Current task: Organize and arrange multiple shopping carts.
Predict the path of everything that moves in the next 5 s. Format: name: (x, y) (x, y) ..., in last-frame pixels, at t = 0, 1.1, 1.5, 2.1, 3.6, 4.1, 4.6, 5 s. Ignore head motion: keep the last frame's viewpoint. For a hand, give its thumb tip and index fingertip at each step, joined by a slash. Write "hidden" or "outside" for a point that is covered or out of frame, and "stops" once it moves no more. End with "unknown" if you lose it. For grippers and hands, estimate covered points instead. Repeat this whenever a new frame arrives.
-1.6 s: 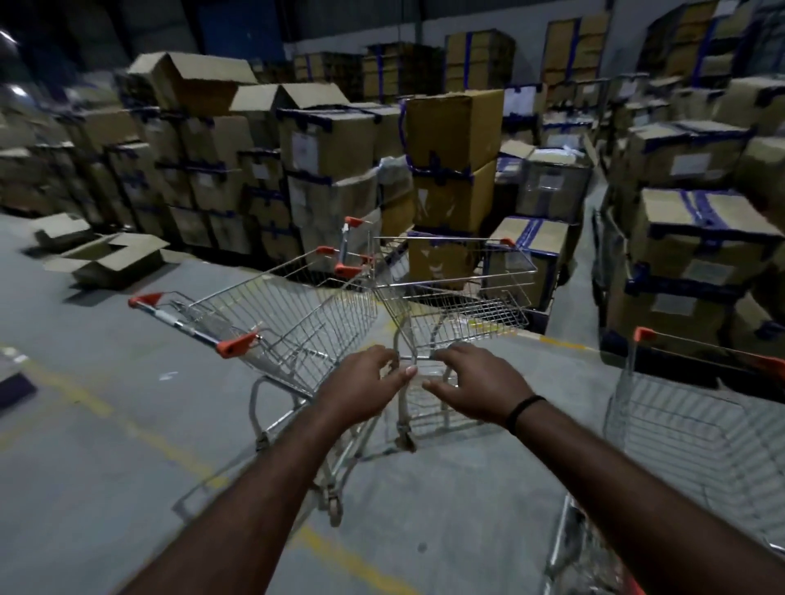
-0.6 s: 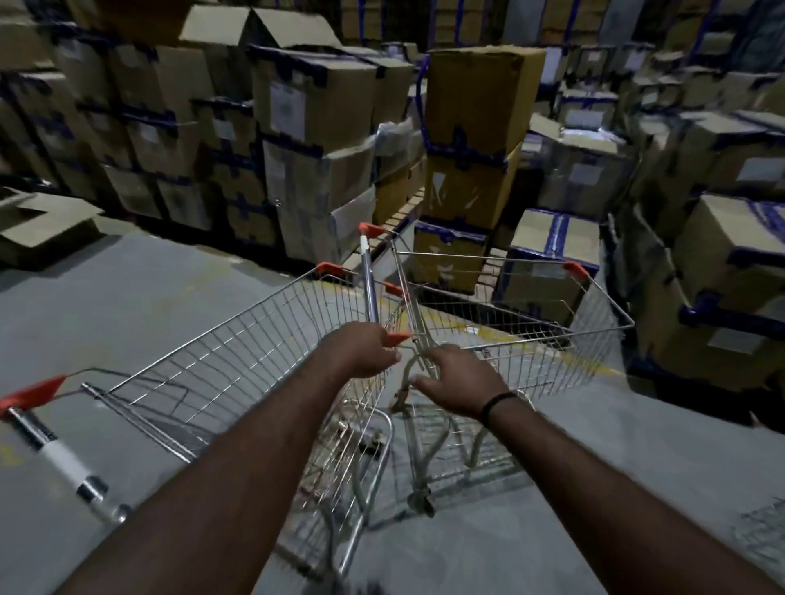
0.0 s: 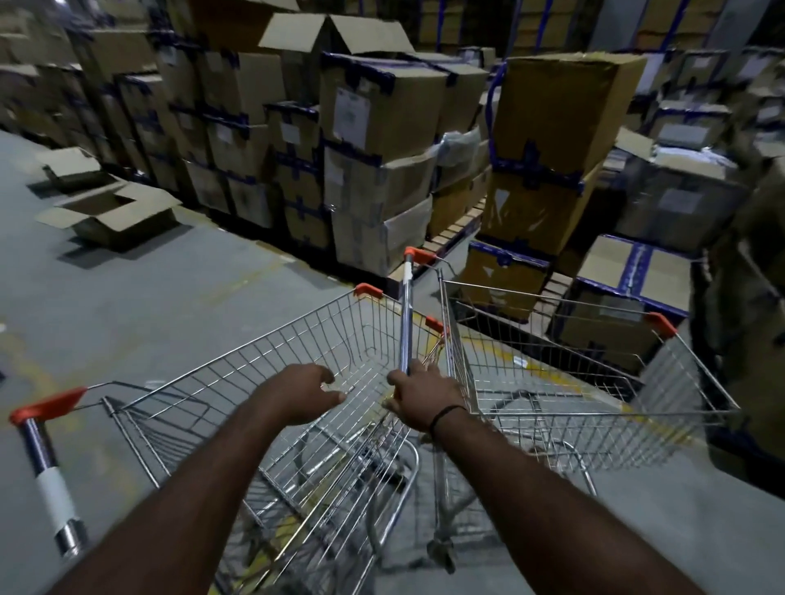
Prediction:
wire shopping cart with one orange front corner cap: (546, 393) (593, 399) (638, 436) (645, 463) (608, 568) outside outside outside
left hand: (345, 392)/(330, 375) (457, 388)/(444, 367) (548, 418)/(541, 392) (562, 471)/(550, 450) outside outside outside outside
right hand: (385, 403)/(394, 381) (583, 477)/(580, 459) (613, 476)/(644, 493) (625, 537)/(666, 567) outside unknown

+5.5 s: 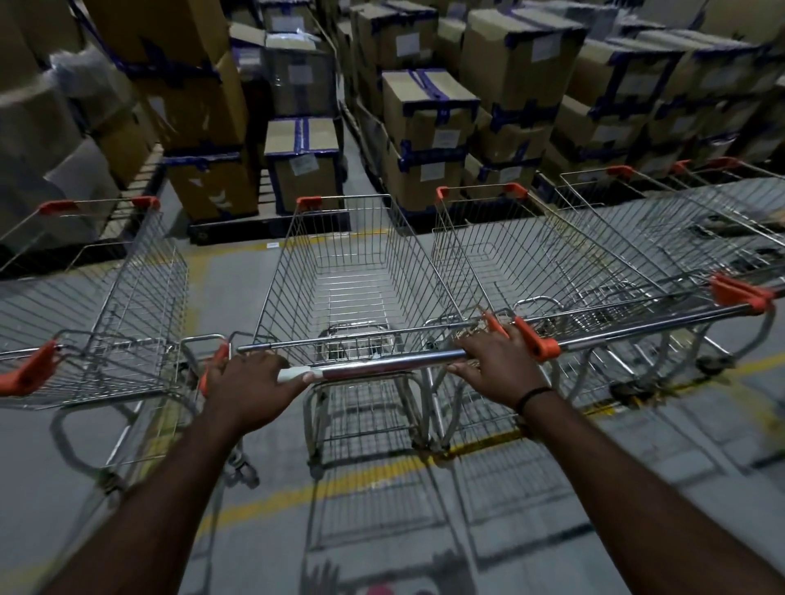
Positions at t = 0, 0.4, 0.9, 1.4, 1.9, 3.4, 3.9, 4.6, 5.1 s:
wire shopping cart with one orange front corner cap: (362, 309) (364, 313) (361, 317) (362, 322) (363, 318) (356, 321) (356, 330) (354, 325) (348, 317)
left hand: (312, 368)/(287, 371) (315, 360)/(285, 381) (314, 363)/(285, 385) (314, 366)/(283, 393) (310, 361)/(281, 383) (285, 379)/(259, 395) (279, 401)/(253, 411) (294, 397)/(264, 414) (298, 387)/(265, 413)
right hand: (448, 362)/(452, 347) (455, 368)/(461, 351) (456, 368)/(462, 351) (454, 371)/(461, 352) (446, 365)/(452, 349) (427, 390)/(439, 377) (430, 413)/(447, 402) (443, 402)/(456, 390) (441, 387)/(452, 375)

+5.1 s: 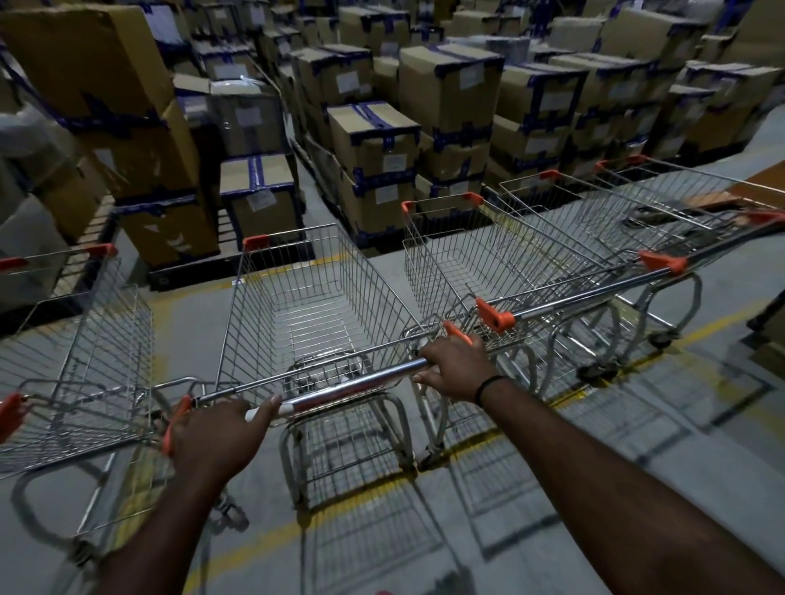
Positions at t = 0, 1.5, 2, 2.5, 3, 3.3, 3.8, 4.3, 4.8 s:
wire shopping cart with one orange front corner cap: (321, 337) (282, 345) (348, 321) stops
wire shopping cart with two orange front corner caps: (74, 374) (74, 374) (74, 374) outside outside outside outside (46, 262) (49, 255)
left hand: (277, 393)/(247, 428) (122, 425)/(111, 425) outside outside outside outside outside (6, 313)/outside (3, 293)/outside
right hand: (411, 377)/(420, 366) (168, 416)/(194, 396) outside/(8, 378) outside outside outside (5, 353)/(84, 350) (118, 275)/(153, 279) (111, 266)/(153, 272)

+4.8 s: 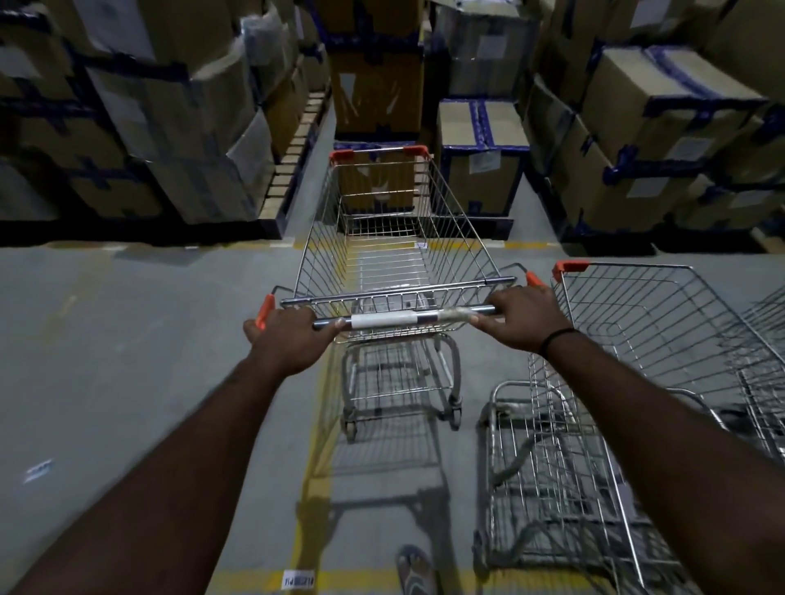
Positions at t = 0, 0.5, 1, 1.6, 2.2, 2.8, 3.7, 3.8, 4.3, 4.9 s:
wire shopping cart with two orange front corner caps: (390, 270) (381, 329) (370, 385) (374, 434) (380, 484) (379, 508) (383, 524) (388, 528) (384, 532) (385, 551)
left hand: (342, 316)/(312, 337) (322, 418)/(289, 427) (287, 519)/(245, 530) outside outside outside outside outside outside outside
right hand: (468, 312)/(490, 316) (475, 419)/(510, 420) (468, 536)/(507, 525) outside outside outside outside outside outside outside

